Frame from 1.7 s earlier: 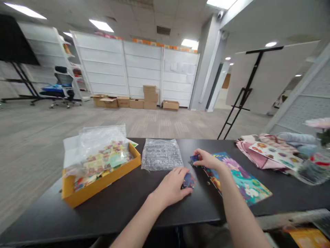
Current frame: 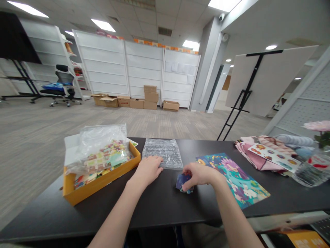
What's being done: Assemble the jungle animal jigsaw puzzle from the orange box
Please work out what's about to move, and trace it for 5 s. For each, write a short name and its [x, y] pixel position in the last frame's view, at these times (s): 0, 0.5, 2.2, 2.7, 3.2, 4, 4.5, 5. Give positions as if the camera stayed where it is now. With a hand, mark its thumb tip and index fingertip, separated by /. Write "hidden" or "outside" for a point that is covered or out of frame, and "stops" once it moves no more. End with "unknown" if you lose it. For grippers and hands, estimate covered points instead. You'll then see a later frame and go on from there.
colorful assembled jigsaw puzzle: [233, 177] [233, 177] [233, 177] [228, 177] [223, 175] [214, 171] [214, 171] [209, 165]
left hand: [161, 168]/[163, 163] [162, 160]/[162, 165] [178, 161]/[179, 164] [185, 184]/[187, 174] [169, 171]/[172, 172] [207, 195]/[204, 179] [207, 188]/[204, 179] [208, 187]/[205, 179]
right hand: [183, 192]/[184, 180] [183, 194]/[183, 180] [168, 166]/[163, 160] [225, 164]/[229, 161] unknown

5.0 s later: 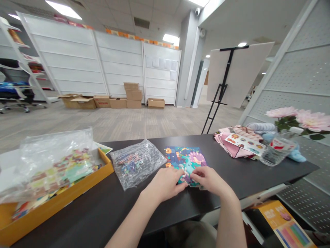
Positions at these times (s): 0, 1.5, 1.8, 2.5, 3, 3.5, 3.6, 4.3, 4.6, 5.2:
left hand: [186, 184]/[184, 177] [168, 179]/[168, 175] [168, 177]/[169, 176] [168, 177]/[169, 176] [169, 174]/[170, 175] [169, 175]/[171, 173] [169, 177]/[171, 174] [173, 180]/[173, 168] [171, 181]/[173, 170] [169, 180]/[174, 181]
right hand: [190, 175]/[192, 181] [178, 177]/[177, 174] [178, 176]/[179, 174] [176, 176]/[177, 175] [175, 175]/[177, 175] [175, 175]/[177, 174] [175, 177]/[178, 174] [175, 177]/[177, 175] [175, 179]/[176, 175] [173, 180]/[177, 178]

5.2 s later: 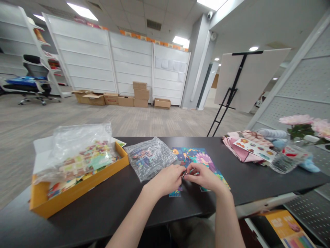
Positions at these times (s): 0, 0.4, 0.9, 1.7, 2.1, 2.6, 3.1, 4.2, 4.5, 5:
stack of teal puzzle pieces: [175, 191] [175, 191] [175, 191] [175, 191] [176, 190] [175, 192] [178, 186] [179, 181] stops
left hand: [181, 177]/[185, 178] [177, 170]/[181, 169] [177, 170]/[182, 170] [174, 172]/[179, 171] [175, 201]/[174, 199] [176, 203]/[178, 186] [181, 199]/[181, 183] [180, 189]/[178, 165] [182, 196]/[180, 168] [182, 190]/[180, 175]
right hand: [185, 177]/[188, 176] [186, 170]/[186, 173] [187, 166]/[186, 168] [192, 159]/[194, 159] [185, 166]/[187, 170] [188, 167]/[187, 169] [185, 167]/[186, 162] [184, 175]/[181, 168] [183, 175]/[181, 167] [187, 173]/[187, 167]

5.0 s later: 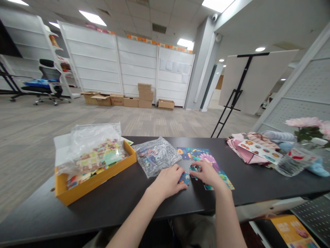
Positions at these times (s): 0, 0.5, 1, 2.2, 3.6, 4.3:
colorful assembled jigsaw puzzle: [205, 161] [205, 161] [205, 161] [205, 168] [208, 162] [200, 159]
left hand: [187, 188]/[185, 173] [184, 185]/[181, 172] [184, 185]/[181, 172] [184, 188]/[181, 172] [193, 169]/[193, 169] [185, 177]/[181, 170]
right hand: [192, 172]/[191, 167] [193, 178]/[193, 167] [193, 169]/[193, 164] [218, 178]/[222, 173] [207, 186]/[204, 169] [192, 172]/[192, 164]

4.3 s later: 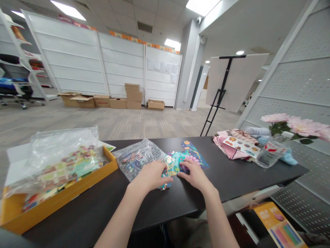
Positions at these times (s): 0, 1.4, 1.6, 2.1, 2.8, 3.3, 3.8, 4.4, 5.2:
colorful assembled jigsaw puzzle: [186, 159] [192, 161] stops
stack of teal puzzle pieces: [166, 183] [173, 191] [173, 191] [173, 191] [173, 191] [175, 190] [177, 191] [176, 183] [175, 180]
left hand: [171, 180]/[167, 173] [169, 170]/[166, 162] [176, 176]/[174, 170] [176, 169]/[175, 167] [175, 170]/[177, 164] [176, 194]/[177, 180] [178, 208]/[179, 183] [180, 197]/[179, 176] [175, 198]/[176, 162]
right hand: [178, 174]/[179, 165] [184, 175]/[182, 168] [183, 175]/[182, 168] [184, 174]/[182, 169] [178, 168]/[174, 167] [182, 166]/[181, 165] [180, 173]/[182, 170] [182, 170]/[180, 166] [177, 170]/[177, 166]

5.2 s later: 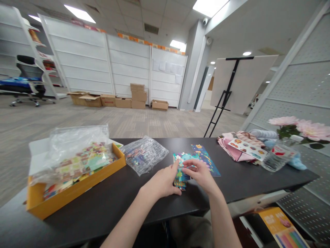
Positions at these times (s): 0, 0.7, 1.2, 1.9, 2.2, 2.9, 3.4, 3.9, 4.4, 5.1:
left hand: [180, 195]/[181, 162] [181, 181]/[180, 172] [171, 171]/[170, 168] [174, 170]/[176, 166] [175, 170]/[176, 166] [174, 170]/[175, 167] [174, 171]/[172, 169] [172, 170]/[172, 168] [170, 169]/[171, 170] [181, 192]/[179, 175]
right hand: [183, 169]/[183, 165] [186, 167]/[182, 164] [174, 151]/[173, 153] [172, 148]/[173, 153] [171, 151]/[174, 152] [181, 153]/[183, 155] [177, 169]/[173, 161] [178, 155]/[179, 153] [186, 159]/[185, 155] [188, 162]/[185, 157]

